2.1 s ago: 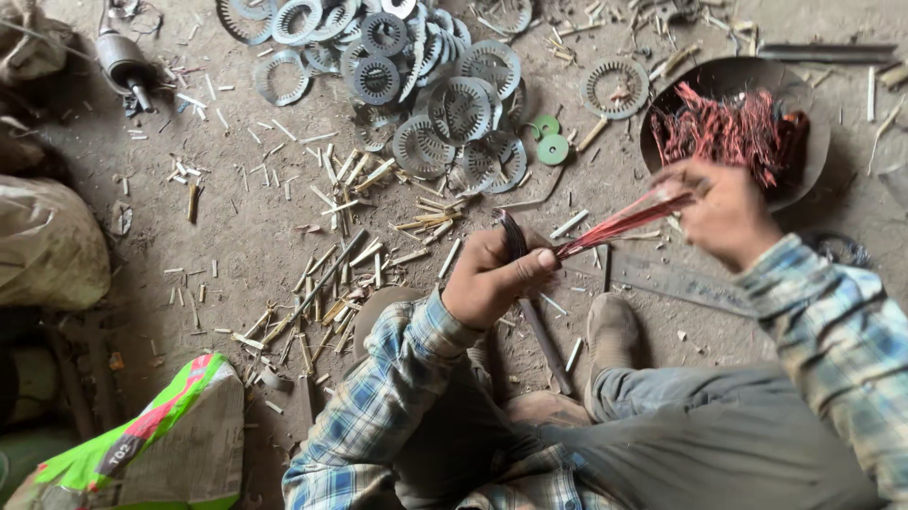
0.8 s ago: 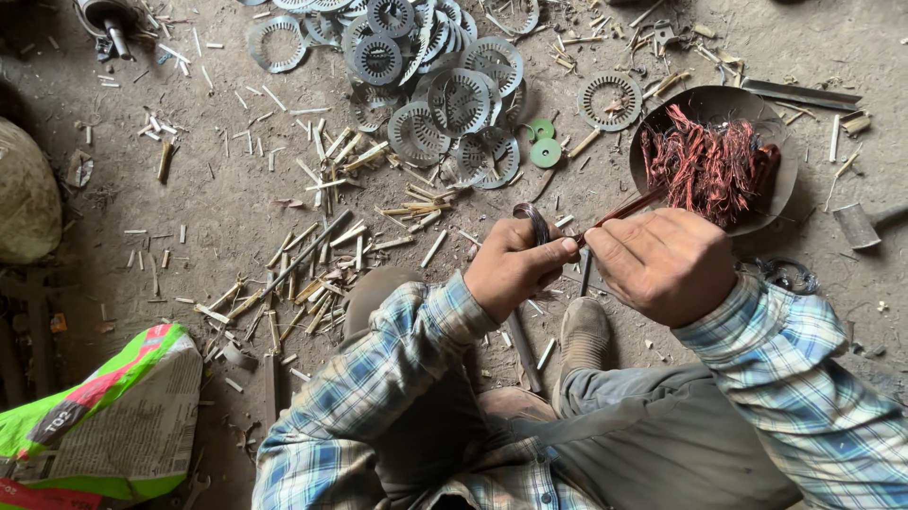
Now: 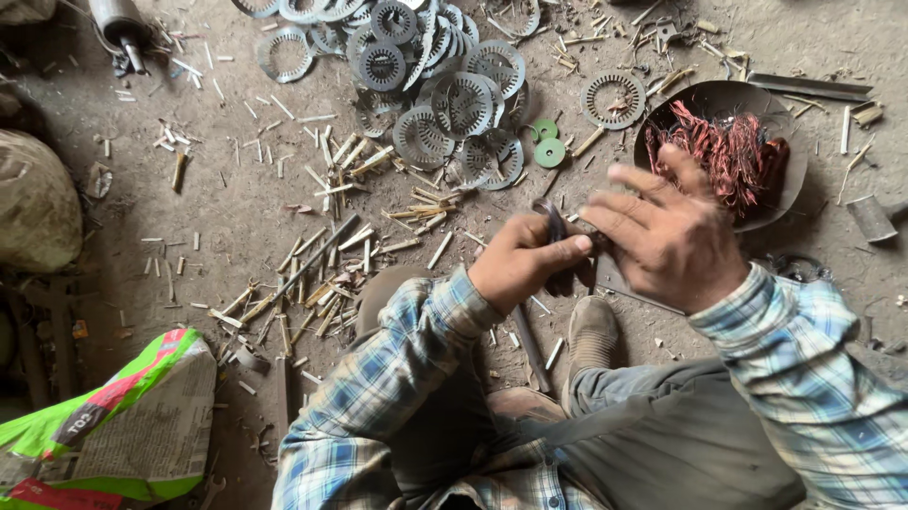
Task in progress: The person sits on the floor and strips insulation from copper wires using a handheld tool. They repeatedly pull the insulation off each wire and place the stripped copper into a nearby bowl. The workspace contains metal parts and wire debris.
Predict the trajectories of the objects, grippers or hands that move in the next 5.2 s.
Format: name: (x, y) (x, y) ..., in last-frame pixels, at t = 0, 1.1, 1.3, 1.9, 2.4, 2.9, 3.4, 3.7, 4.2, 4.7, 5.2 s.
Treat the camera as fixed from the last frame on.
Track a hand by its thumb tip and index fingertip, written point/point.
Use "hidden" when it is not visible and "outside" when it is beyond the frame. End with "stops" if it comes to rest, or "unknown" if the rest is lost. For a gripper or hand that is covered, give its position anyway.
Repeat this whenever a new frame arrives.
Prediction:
reddish copper wire bundle: (585, 244) (584, 207) (586, 208) (596, 267) (587, 231) (562, 309) (581, 254) (594, 241) (578, 266) (606, 221) (757, 218)
dark curved copper wire bundle with white sleeves: (553, 224) (532, 214) (536, 210) (550, 257) (533, 220) (521, 293) (538, 245) (542, 257) (530, 249) (530, 239) (572, 292)
left hand: (582, 241)/(587, 257) (568, 226)/(585, 216) (569, 223)/(587, 205) (579, 286)/(587, 227) (553, 211)/(571, 227) (569, 313)/(566, 281) (558, 225)/(566, 249) (583, 285)/(569, 218) (574, 266)/(570, 254) (579, 260)/(573, 245) (586, 304)/(570, 292)
right hand: (604, 224)/(591, 213) (554, 257)/(563, 221) (567, 249)/(574, 208) (568, 294)/(563, 302) (569, 240)/(595, 204) (556, 327)/(557, 325) (593, 222)/(600, 225) (597, 254)/(590, 267) (577, 259)/(574, 267) (622, 236)/(617, 230) (756, 216)/(779, 245)

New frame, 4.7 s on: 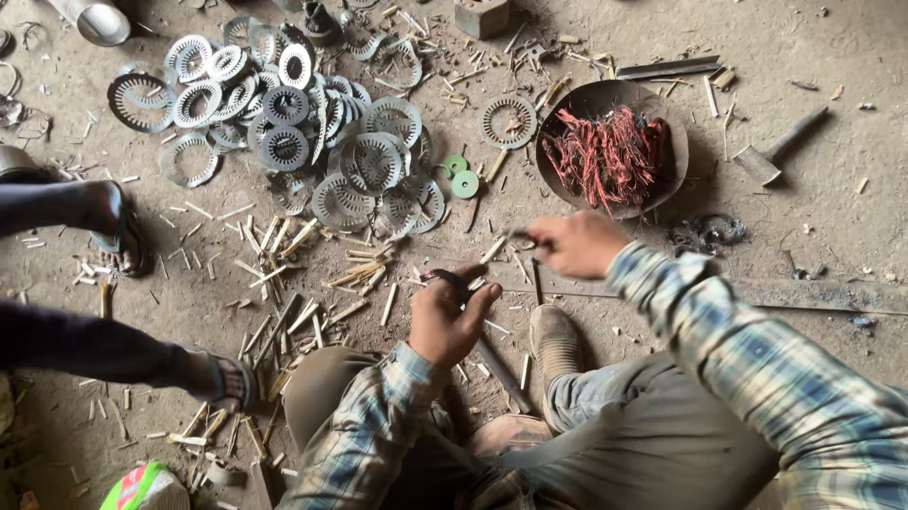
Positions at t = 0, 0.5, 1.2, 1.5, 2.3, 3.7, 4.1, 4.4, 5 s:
reddish copper wire bundle: (522, 238) (655, 197) hidden hidden hidden hidden hidden hidden hidden
dark curved copper wire bundle with white sleeves: (445, 280) (503, 317) (494, 270) (460, 246) (490, 299) (486, 290) (486, 290) (493, 290) (497, 293)
left hand: (493, 288)/(488, 274) (518, 324)/(503, 317) (504, 305)/(502, 250) (476, 270)/(471, 225) (493, 306)/(501, 295) (482, 272)/(494, 289) (480, 270)/(489, 289) (496, 272)/(509, 287) (496, 277)/(507, 294)
right hand: (540, 248)/(536, 243) (652, 196)/(682, 215) (591, 201)/(589, 181) (523, 263)/(529, 249) (527, 305)/(516, 306) (506, 295)/(493, 273) (528, 293)/(497, 276) (512, 287)/(495, 271) (509, 293)/(495, 280)

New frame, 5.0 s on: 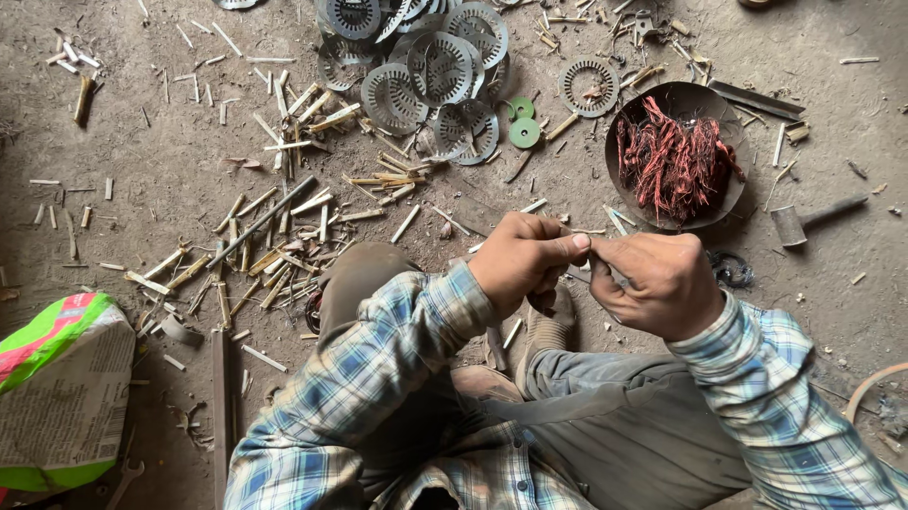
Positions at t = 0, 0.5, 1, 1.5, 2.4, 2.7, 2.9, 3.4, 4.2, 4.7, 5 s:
dark curved copper wire bundle with white sleeves: (579, 255) (573, 256) (580, 258) (530, 217) (564, 241) (621, 228) (638, 218) (650, 225) (626, 276) (687, 224) (663, 216)
left hand: (582, 239)/(583, 260) (575, 230)/(576, 257) (586, 233)/(585, 260) (511, 188)/(568, 218) (584, 256)/(574, 211) (573, 235)/(574, 228) (576, 231)/(577, 231) (577, 251)/(590, 256) (579, 279)/(592, 276) (513, 251)/(513, 243) (550, 258)/(537, 205)
right hand: (595, 259)/(589, 241) (613, 270)/(599, 253) (592, 269)/(595, 255) (621, 260)/(604, 242) (553, 309)/(585, 258) (642, 241)/(643, 223) (671, 243)/(656, 227) (737, 237)/(699, 229) (644, 270)/(664, 259) (715, 208)/(723, 217) (699, 198)/(693, 203)

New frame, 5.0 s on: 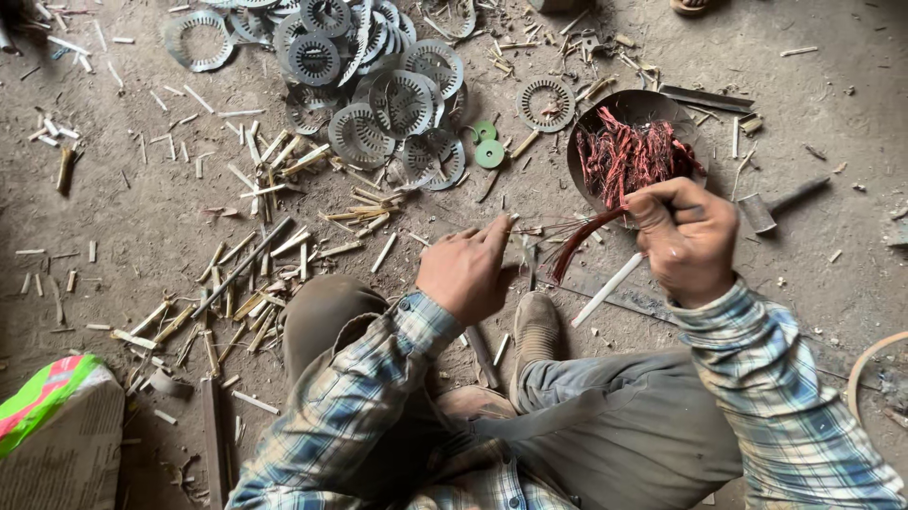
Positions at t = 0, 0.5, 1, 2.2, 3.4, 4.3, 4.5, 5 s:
dark curved copper wire bundle with white sleeves: (610, 218) (541, 226) (595, 177) (569, 258) (539, 253) (559, 267) (556, 298) (562, 285)
left hand: (515, 270)/(497, 221) (535, 252)/(539, 230) (537, 271)/(540, 246) (534, 274)/(539, 282) (528, 248)/(526, 221) (565, 297)/(561, 305) (554, 327)/(545, 357) (559, 321)/(560, 339)
right hand: (638, 197)/(636, 203) (568, 214)/(560, 215) (617, 180)/(617, 177) (581, 238)/(574, 226) (545, 236)/(535, 235) (562, 286)/(564, 288) (560, 350)/(574, 326) (552, 360)/(574, 330)

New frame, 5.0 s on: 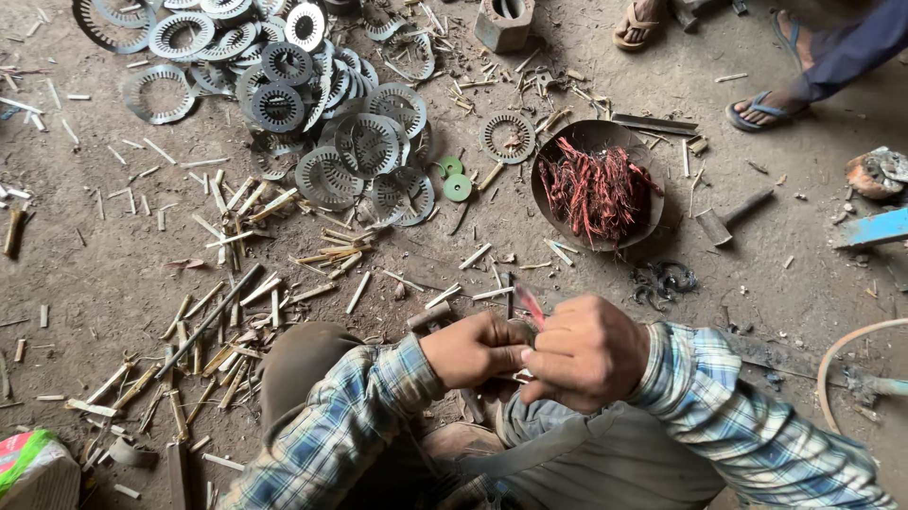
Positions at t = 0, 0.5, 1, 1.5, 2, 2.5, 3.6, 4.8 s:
dark curved copper wire bundle with white sleeves: (531, 317) (530, 335) (527, 335) (530, 354) (512, 352) (604, 284) (527, 228) (566, 207)
left hand: (532, 353)/(535, 370) (528, 371)/(523, 390) (533, 368)/(542, 371) (523, 381)/(527, 402) (508, 378)/(517, 379) (490, 286)/(479, 239) (489, 271)/(496, 237) (425, 225)/(415, 201)
right hand: (525, 396)/(545, 363) (535, 404)/(554, 372) (523, 416)/(563, 388) (544, 406)/(568, 384) (512, 473)/(552, 434) (575, 285)/(588, 289) (564, 259)/(534, 239) (606, 240)/(585, 221)

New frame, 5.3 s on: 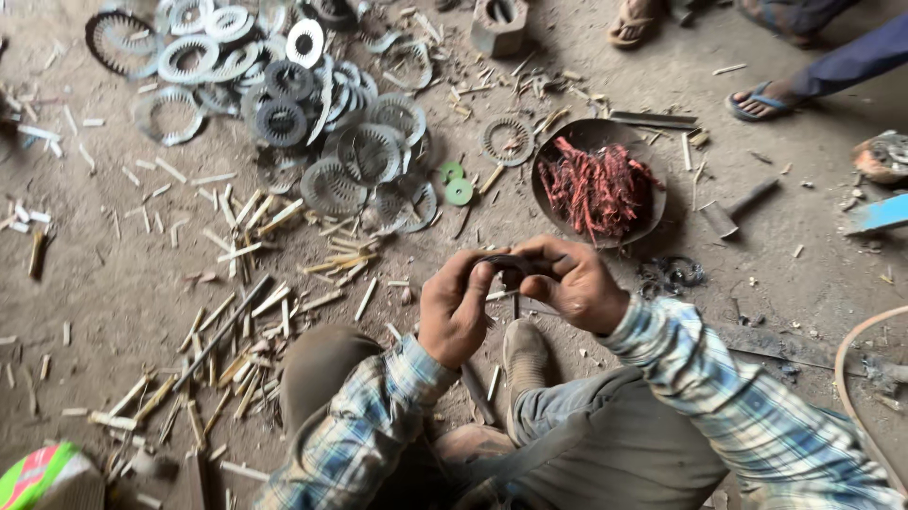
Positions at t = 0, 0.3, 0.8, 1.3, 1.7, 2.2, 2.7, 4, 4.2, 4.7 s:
dark curved copper wire bundle with white sleeves: (508, 262) (485, 247) (509, 252) (534, 343) (537, 316) (531, 317) (516, 326) (518, 317) (510, 307) (661, 203)
left hand: (488, 263)/(499, 255) (458, 254)/(473, 235) (481, 277)/(483, 227) (505, 358)/(519, 323) (526, 335)/(522, 314) (522, 365)/(523, 308) (511, 306)/(494, 321) (512, 316)/(505, 295) (505, 311)/(495, 290) (530, 358)/(522, 306)
right hand: (526, 286)/(508, 256) (496, 269)/(480, 252) (496, 306)/(502, 315) (560, 388)/(519, 371) (544, 335)/(561, 327) (544, 318)/(530, 340) (519, 344)/(527, 331) (534, 326)/(525, 308) (519, 335)/(529, 312) (648, 221)/(674, 189)

